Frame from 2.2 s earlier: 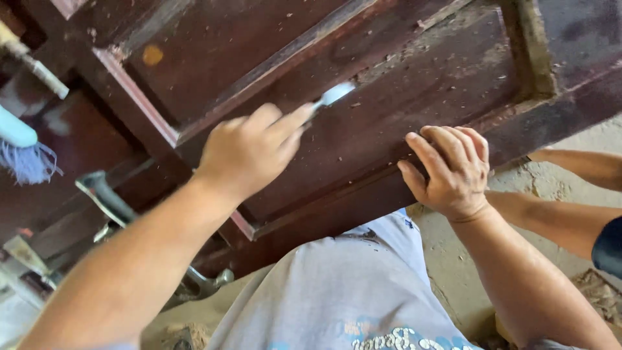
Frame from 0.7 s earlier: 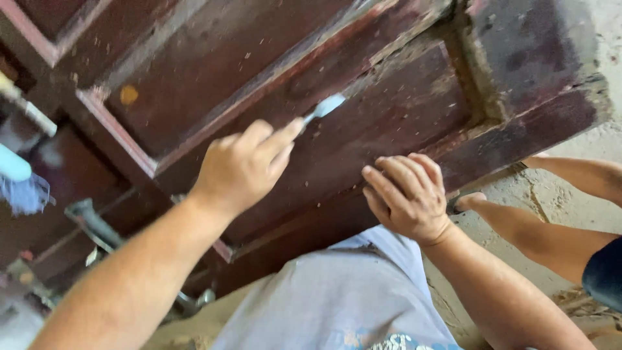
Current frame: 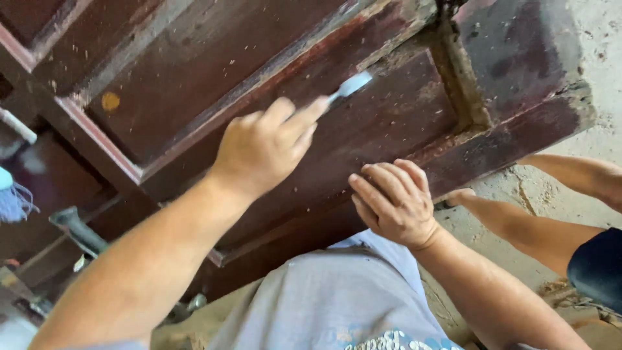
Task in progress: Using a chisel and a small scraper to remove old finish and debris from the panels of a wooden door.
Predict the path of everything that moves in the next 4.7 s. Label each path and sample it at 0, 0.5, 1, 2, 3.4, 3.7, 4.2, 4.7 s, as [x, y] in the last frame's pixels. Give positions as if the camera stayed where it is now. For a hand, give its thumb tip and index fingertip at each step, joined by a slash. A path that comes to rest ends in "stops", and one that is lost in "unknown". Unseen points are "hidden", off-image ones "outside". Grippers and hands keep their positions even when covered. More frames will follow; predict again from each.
black-handled chisel: [333, 97] [352, 86] [376, 70] [370, 73] [349, 92] [354, 89] [288, 139] [341, 99]
left hand: [311, 128]/[327, 106] [329, 121]/[346, 95] [354, 97]/[374, 74] [348, 92]/[370, 73] [327, 118]/[350, 97] [339, 122]/[355, 95] [276, 151]/[279, 142] [329, 118]/[343, 94]

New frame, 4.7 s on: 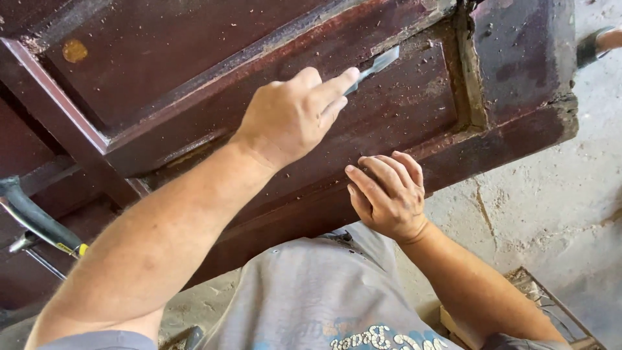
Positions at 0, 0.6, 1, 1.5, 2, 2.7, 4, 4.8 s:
black-handled chisel: [354, 81] [341, 87] [347, 83] [349, 82] [355, 80] [360, 77] [287, 185] [308, 265]
left hand: [339, 100]/[356, 76] [334, 110]/[331, 70] [332, 118]/[344, 90] [324, 110]/[345, 84] [330, 107]/[350, 79] [332, 103]/[352, 78] [275, 221]/[268, 183] [305, 311]/[297, 260]
right hand: [352, 184]/[346, 169] [554, 43]/[576, 21] [552, 34]/[566, 29] [552, 35]/[565, 35] [550, 37]/[565, 36] [548, 34]/[571, 32] [549, 34]/[570, 23] [307, 302]/[297, 273]

